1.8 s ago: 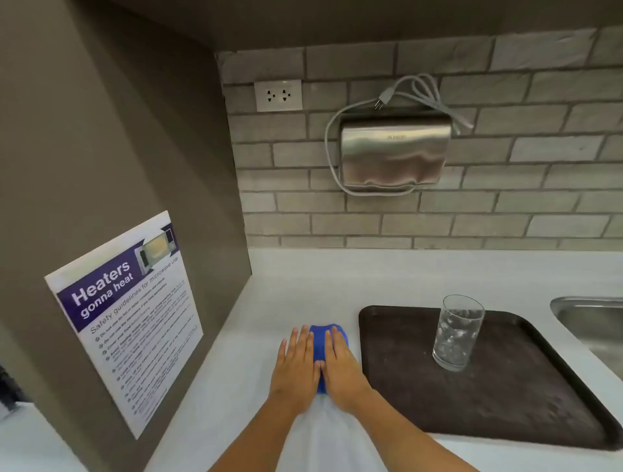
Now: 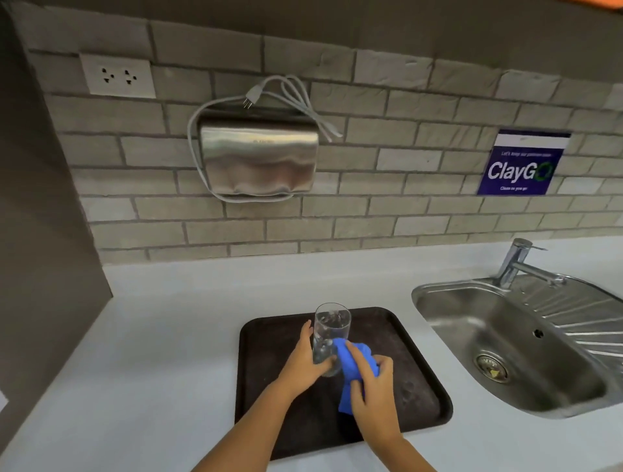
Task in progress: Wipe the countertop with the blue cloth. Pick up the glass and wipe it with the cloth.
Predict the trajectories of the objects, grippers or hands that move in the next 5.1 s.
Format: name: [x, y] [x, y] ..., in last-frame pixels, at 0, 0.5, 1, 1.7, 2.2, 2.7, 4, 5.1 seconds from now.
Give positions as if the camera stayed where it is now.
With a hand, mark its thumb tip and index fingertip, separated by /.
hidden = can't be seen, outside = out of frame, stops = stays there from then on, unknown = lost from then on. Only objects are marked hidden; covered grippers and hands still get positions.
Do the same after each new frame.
blue cloth: [356, 372] [344, 358] [331, 336] [319, 333] [312, 329] [316, 324] [312, 337] [324, 339]
clear drinking glass: [330, 338] [326, 332] [317, 318] [302, 330] [298, 320] [298, 329] [295, 324] [303, 312]
left hand: [339, 361]/[312, 321] [339, 337]/[321, 318] [326, 312]/[327, 310] [298, 313]/[313, 317] [293, 315]/[305, 313] [299, 304]/[306, 304] [289, 299]/[302, 313] [275, 292]/[288, 294]
right hand: [356, 377]/[351, 343] [339, 343]/[350, 322] [323, 328]/[331, 303] [318, 309]/[311, 294] [301, 325]/[298, 298] [313, 302]/[303, 285] [302, 331]/[291, 306] [322, 302]/[311, 298]

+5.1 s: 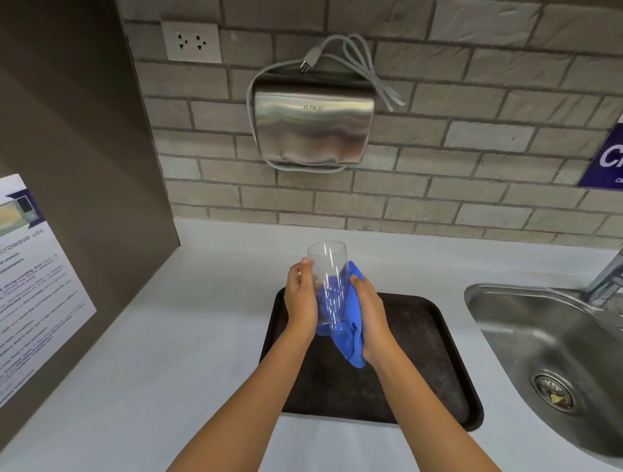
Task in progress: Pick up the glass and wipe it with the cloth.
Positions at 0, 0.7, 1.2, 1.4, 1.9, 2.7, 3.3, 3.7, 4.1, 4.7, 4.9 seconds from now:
blue cloth: [349, 315] [350, 288] [352, 279] [353, 294] [339, 297] [351, 285] [352, 305] [351, 332] [353, 321] [355, 299] [350, 298]
clear drinking glass: [329, 285] [332, 295] [331, 285] [325, 276] [326, 274] [332, 294] [333, 297] [350, 288] [342, 279] [333, 285] [335, 281]
left hand: [306, 261]/[318, 265] [323, 273]/[340, 281] [318, 261]/[346, 268] [306, 253]/[335, 259] [325, 259]/[321, 256] [332, 272]/[342, 275] [322, 268]/[344, 276] [321, 258]/[335, 264] [354, 268]/[327, 258] [318, 261]/[348, 262] [316, 261]/[316, 255]
right hand: [351, 278]/[342, 274] [353, 259]/[352, 242] [354, 249]/[349, 241] [349, 256]/[336, 257] [335, 288]/[332, 256] [332, 299]/[335, 268] [354, 279]/[349, 259] [362, 282]/[345, 290] [364, 284]/[362, 266] [356, 262]/[350, 253] [355, 269]/[359, 257]

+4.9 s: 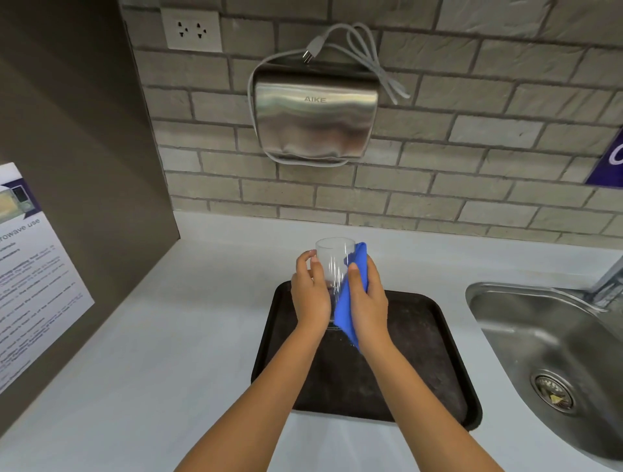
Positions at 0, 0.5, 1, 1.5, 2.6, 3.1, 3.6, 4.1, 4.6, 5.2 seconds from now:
blue cloth: [349, 295] [344, 289] [342, 286] [361, 289] [359, 285] [344, 276] [348, 273] [362, 280] [370, 301] [363, 296]
clear drinking glass: [334, 277] [331, 287] [331, 281] [340, 287] [338, 293] [335, 281] [332, 270] [347, 289] [356, 290] [350, 302]
left hand: [316, 256]/[316, 250] [336, 264]/[352, 269] [323, 298]/[330, 282] [318, 249]/[349, 261] [332, 265]/[350, 270] unknown
right hand: [354, 265]/[359, 253] [340, 278]/[348, 253] [328, 286]/[326, 258] [359, 256]/[347, 257] [363, 258]/[351, 256] [336, 270]/[343, 245] [344, 256]/[347, 241] [362, 256]/[364, 244] [373, 268]/[356, 275] [367, 273]/[362, 262]

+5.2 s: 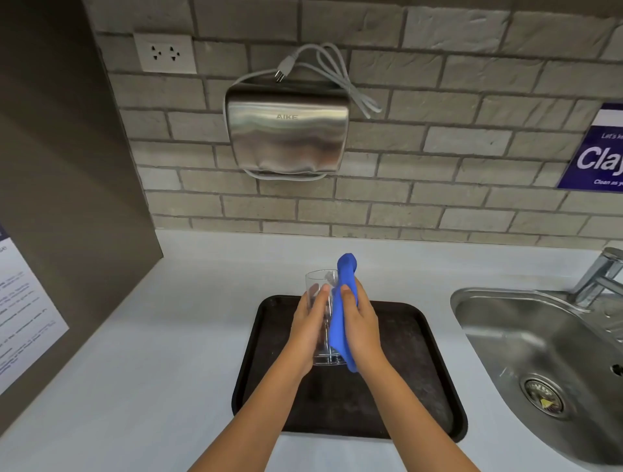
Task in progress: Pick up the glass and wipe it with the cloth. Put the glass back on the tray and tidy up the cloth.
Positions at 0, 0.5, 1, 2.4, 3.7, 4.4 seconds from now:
blue cloth: [341, 309] [340, 304] [349, 306] [354, 366] [260, 364] [215, 353]
clear drinking glass: [324, 317] [329, 314] [331, 318] [335, 311] [345, 327] [345, 327]
left hand: [329, 285]/[331, 285] [323, 287]/[336, 297] [321, 282]/[344, 290] [345, 295]/[323, 278] [264, 331]/[274, 338] [213, 330]/[208, 322]
right hand: [343, 286]/[339, 275] [336, 293]/[346, 273] [349, 286]/[341, 281] [351, 336]/[350, 337] [265, 333]/[258, 311] [226, 333]/[224, 333]

